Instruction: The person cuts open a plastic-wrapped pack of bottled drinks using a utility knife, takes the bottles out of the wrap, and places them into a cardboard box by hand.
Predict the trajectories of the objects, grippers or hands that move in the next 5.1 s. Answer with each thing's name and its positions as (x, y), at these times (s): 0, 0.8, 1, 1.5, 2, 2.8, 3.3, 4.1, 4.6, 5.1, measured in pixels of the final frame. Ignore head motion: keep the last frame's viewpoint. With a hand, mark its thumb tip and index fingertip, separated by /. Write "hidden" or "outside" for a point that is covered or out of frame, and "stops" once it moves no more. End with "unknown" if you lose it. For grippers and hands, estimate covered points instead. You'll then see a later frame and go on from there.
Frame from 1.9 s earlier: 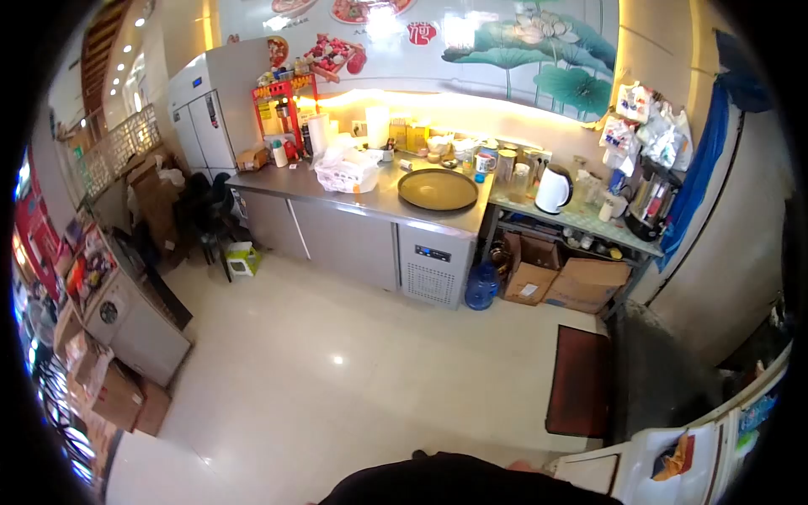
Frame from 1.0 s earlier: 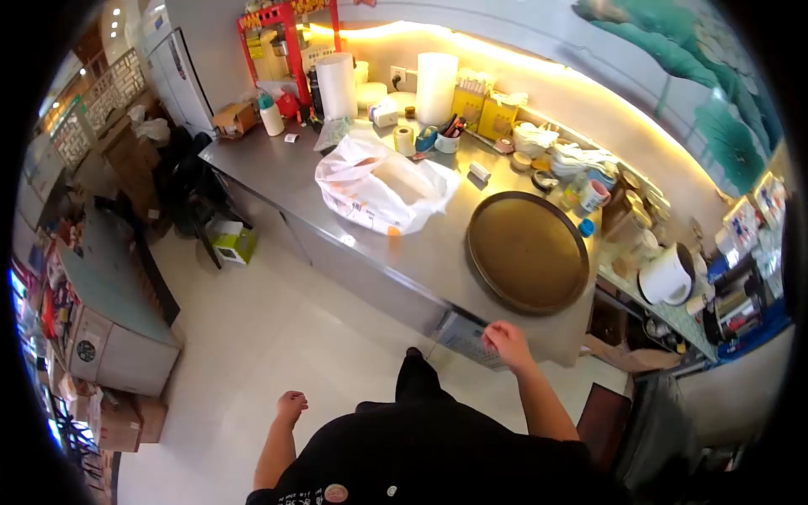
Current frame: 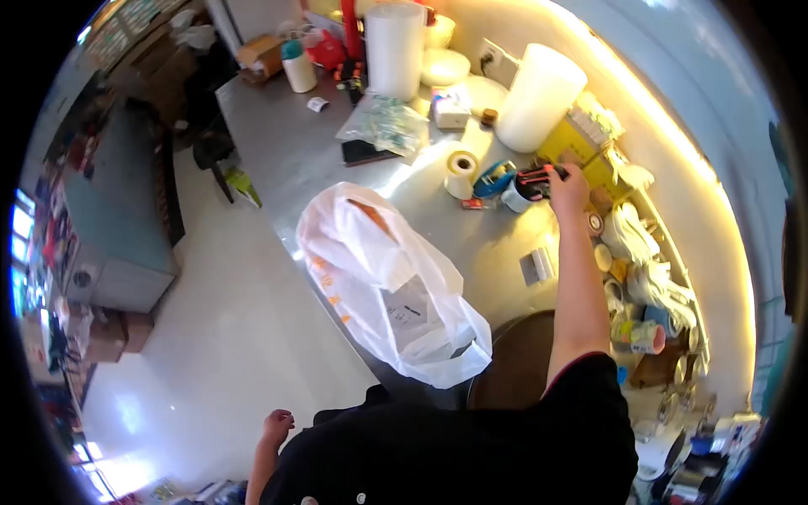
black and orange utility knife: (540, 174) outside outside outside hidden hidden hidden hidden hidden hidden
left hand: (291, 418)/(289, 415) outside outside outside outside unknown
right hand: (552, 170)/(563, 171) outside outside outside unknown

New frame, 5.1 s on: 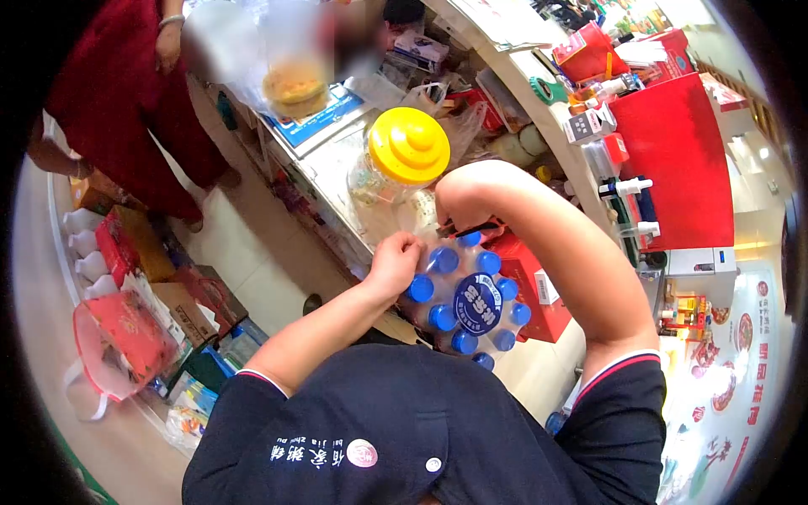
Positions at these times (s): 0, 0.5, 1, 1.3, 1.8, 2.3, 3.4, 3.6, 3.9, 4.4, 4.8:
black and orange utility knife: (465, 229) (515, 283) (553, 328) (579, 313) (587, 285) (531, 308) (557, 328) (544, 309) (520, 301) (591, 297) (560, 329)
left hand: (421, 244)/(422, 250) (419, 243)/(420, 248) (450, 248)/(448, 234) (485, 311)/(485, 280) (485, 295)/(481, 292) (479, 295)/(479, 291) (482, 294)/(486, 288) (478, 293)/(483, 288) (476, 292)/(482, 288) (484, 311)/(487, 292) (491, 313)/(487, 303)
right hand: (470, 227)/(464, 230) (502, 265)/(481, 261) (558, 344)/(553, 319) (571, 323)/(580, 299) (581, 301)/(595, 279) (545, 322)/(531, 304) (573, 342)/(559, 325) (556, 324)/(545, 305) (534, 315)/(518, 296) (588, 315)/(593, 287) (572, 316)/(549, 329)

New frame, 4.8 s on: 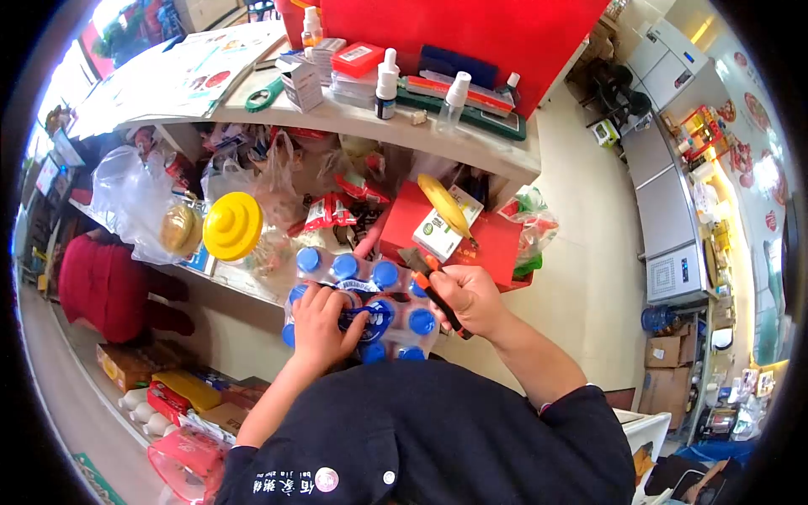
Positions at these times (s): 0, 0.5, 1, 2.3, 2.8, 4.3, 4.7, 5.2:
black and orange utility knife: (436, 292) (500, 263) (500, 241) hidden (317, 385) (271, 294) (300, 282) (348, 261)
left hand: (364, 314)/(347, 309) (354, 335)/(348, 308) (334, 330)/(330, 303) unknown
right hand: (434, 270)/(429, 297) (501, 248)/(502, 239) (497, 234)/(509, 211) unknown

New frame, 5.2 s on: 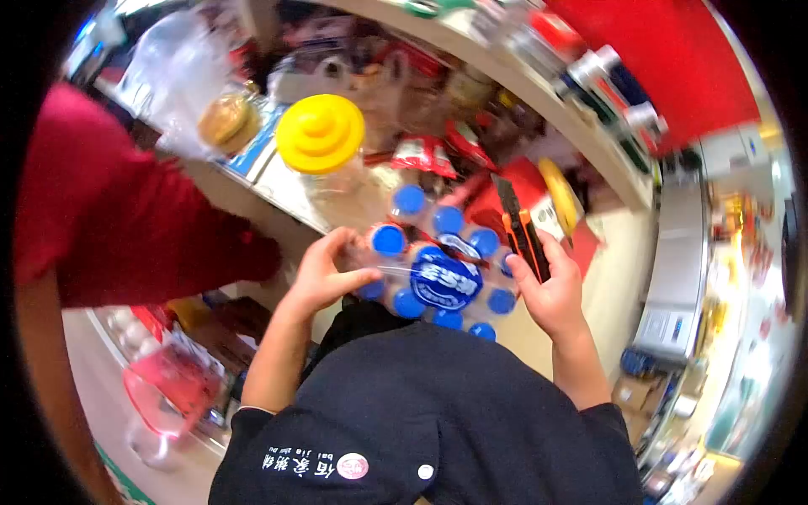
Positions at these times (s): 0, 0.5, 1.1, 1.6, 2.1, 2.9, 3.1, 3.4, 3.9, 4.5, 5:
black and orange utility knife: (521, 236) (571, 321) (554, 301) (576, 317) (585, 269) (594, 262) stops
blue-capped yogurt drink bottle: (497, 302) (497, 302) (497, 302) (497, 302) (497, 302) (493, 298) (493, 300) (520, 304) (566, 300) (549, 292) (552, 285)
blue-capped yogurt drink bottle: hidden hidden hidden (431, 261) (431, 261) (432, 264) (433, 263) (444, 258) (325, 357) (402, 336) (404, 322)
left hand: (369, 266)/(358, 254) (495, 299)/(505, 275) (507, 289)/(508, 286) (497, 326)/(500, 320) (462, 363)/(460, 355) (440, 277)/(442, 250) (450, 264)/(432, 246) (467, 261)/(448, 238) (335, 363)/(313, 330) (412, 357)/(415, 329) (413, 343)/(425, 306)
right hand: (509, 259)/(519, 228) (551, 323)/(561, 307) (542, 311)/(545, 305) (565, 324)/(566, 321) (581, 257)/(593, 242) (494, 310)/(499, 291) (493, 309)/(500, 292) (525, 311)/(541, 295) (598, 314)/(617, 293) (585, 302)/(601, 279) (587, 300)/(605, 276)

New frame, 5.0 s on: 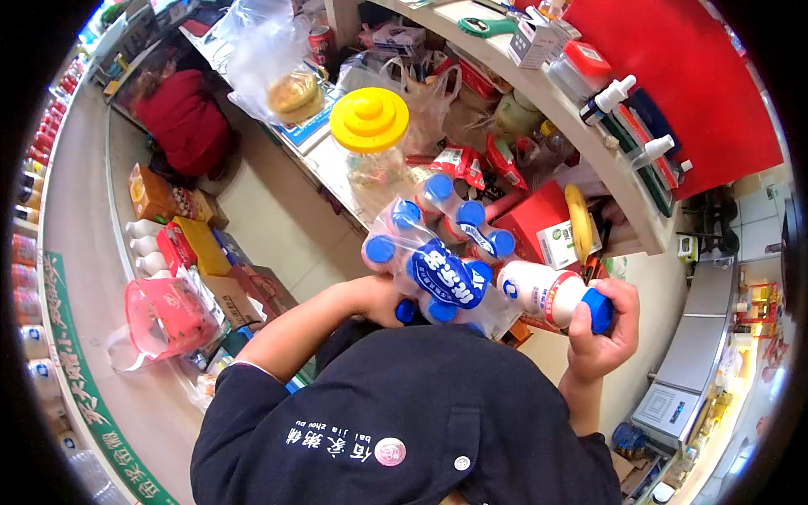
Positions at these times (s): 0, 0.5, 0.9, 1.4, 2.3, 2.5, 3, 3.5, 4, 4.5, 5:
blue-capped yogurt drink bottle: (549, 294) (543, 307) (545, 302) (538, 297) (212, 163) (55, 276) hidden hidden hidden hidden hidden
blue-capped yogurt drink bottle: (404, 312) (396, 324) (394, 337) (387, 349) (277, 306) (250, 338) (236, 403) (243, 414) (232, 414) (107, 395) hidden
left hand: (406, 332)/(427, 301) (392, 346)/(411, 320) (399, 355)/(403, 335) (389, 364)/(400, 345) (287, 320)/(281, 297) (263, 355)/(254, 336) (245, 407)/(239, 394) (250, 414)/(246, 403) (241, 413)/(235, 404) (110, 421)/(91, 402) (174, 427)/(165, 422)
right hand: (580, 309)/(602, 288) (576, 320)/(597, 295) (579, 314)/(599, 288) (579, 307)/(599, 281) (232, 86)/(235, 50) (57, 213)/(58, 172) unknown

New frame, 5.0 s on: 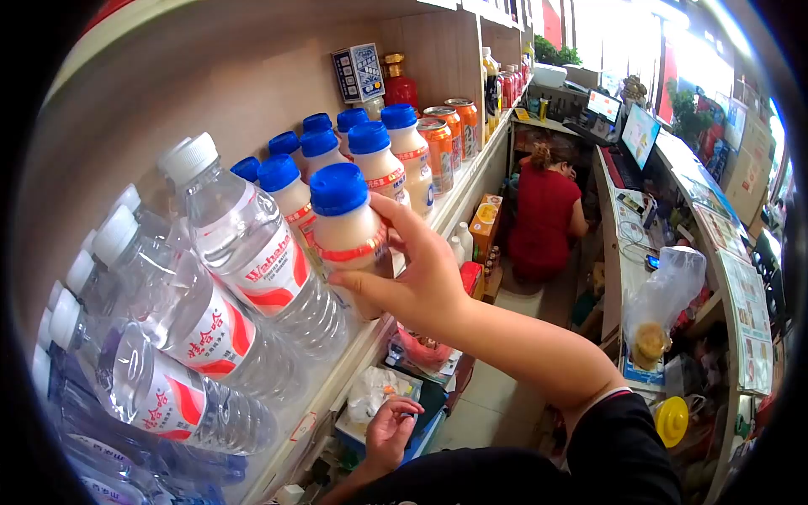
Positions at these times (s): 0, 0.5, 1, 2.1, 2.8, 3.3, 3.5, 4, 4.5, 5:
plastic-wrapped pack of blue-capped bottles: (632, 492) (632, 492) (632, 492) (632, 492) outside outside outside (611, 495) outside outside
blue-capped yogurt drink bottle: (353, 242) (338, 236) (333, 235) (350, 243) (350, 243) (350, 243) (350, 243) hidden hidden hidden
left hand: (415, 421)/(416, 410) (418, 416)/(422, 408) (430, 421)/(434, 415) (488, 413)/(493, 410) (608, 502)/(635, 493) outside outside outside outside outside
right hand: (338, 286)/(360, 199) (366, 293)/(383, 228) (359, 307)/(374, 240) (661, 357)/(676, 330) outside outside outside outside outside outside

